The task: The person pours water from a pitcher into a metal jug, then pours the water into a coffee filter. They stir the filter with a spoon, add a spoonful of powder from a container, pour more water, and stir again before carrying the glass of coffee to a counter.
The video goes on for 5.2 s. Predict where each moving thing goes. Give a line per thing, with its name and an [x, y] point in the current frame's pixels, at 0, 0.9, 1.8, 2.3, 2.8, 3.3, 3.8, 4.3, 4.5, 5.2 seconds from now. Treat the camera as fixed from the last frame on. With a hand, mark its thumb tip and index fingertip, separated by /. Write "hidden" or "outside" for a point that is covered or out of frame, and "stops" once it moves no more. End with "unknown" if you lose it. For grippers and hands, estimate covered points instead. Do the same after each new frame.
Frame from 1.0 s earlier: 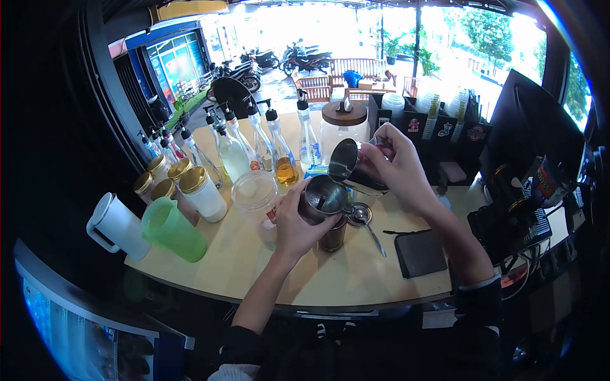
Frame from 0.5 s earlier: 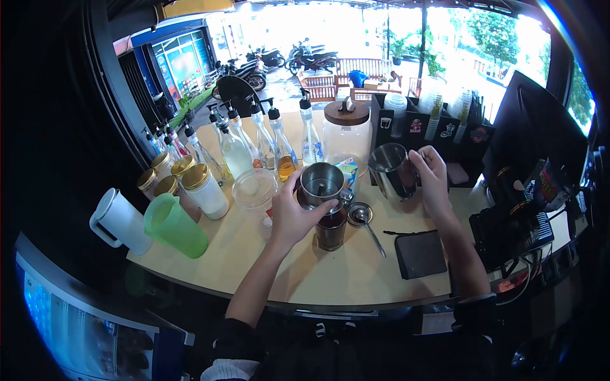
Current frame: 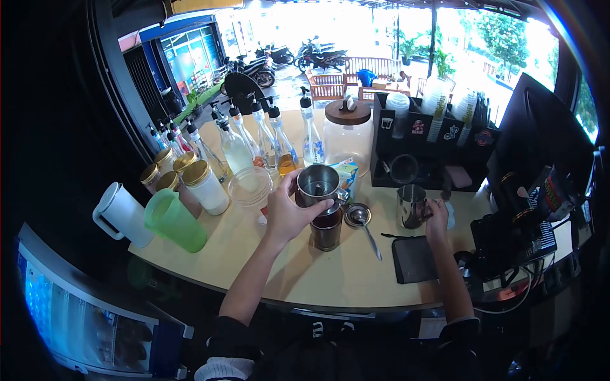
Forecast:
metal coffee filter cup: [318, 188] [310, 195] [366, 205] [355, 210] [358, 211] stops
metal spoon: [370, 236] [371, 236] [399, 217] [393, 222] [388, 227] [387, 227] [389, 235] stops
glass mug of coffee: [326, 231] [326, 231] [326, 231] [326, 231] [326, 231] [326, 231] [325, 227] [324, 226] [324, 227] [344, 248]
left hand: [329, 201]/[307, 169] [328, 211]/[299, 179] [386, 217]/[359, 192] [372, 217]/[346, 198] [376, 228]/[345, 203] [341, 241]/[330, 225] [295, 225]/[296, 206] stops
right hand: [429, 196]/[432, 203] [370, 241]/[377, 240] [398, 221]/[398, 227] [393, 229]/[396, 233] [392, 235]/[394, 237] [387, 235]/[394, 232] [320, 240]/[345, 206] [309, 234]/[334, 210] [309, 233]/[333, 209] [325, 256]/[353, 228]

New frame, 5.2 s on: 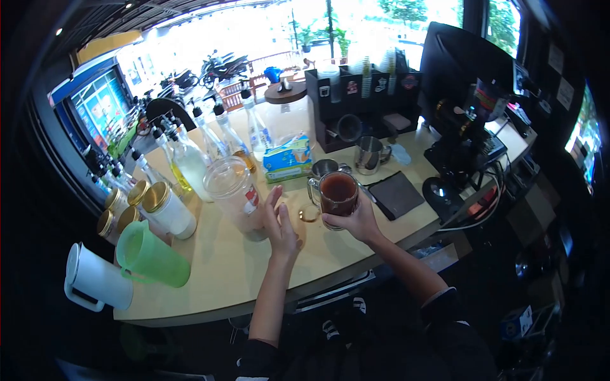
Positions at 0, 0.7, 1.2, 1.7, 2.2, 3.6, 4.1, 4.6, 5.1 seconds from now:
glass mug of coffee: [338, 198] [482, 237] [541, 261] [557, 255] [566, 219] [525, 137] [510, 129] stops
left hand: [284, 202]/[278, 186] [455, 222]/[455, 203] [529, 247]/[530, 236] [550, 240]/[549, 235] [558, 207]/[557, 205] [523, 136]/[515, 132] [512, 128]/[504, 126] stops
right hand: [323, 215]/[336, 181] [467, 253]/[480, 220] [532, 271]/[541, 251] [550, 260]/[556, 249] [561, 222]/[565, 214] [526, 144]/[520, 133] [513, 137]/[505, 125] stops

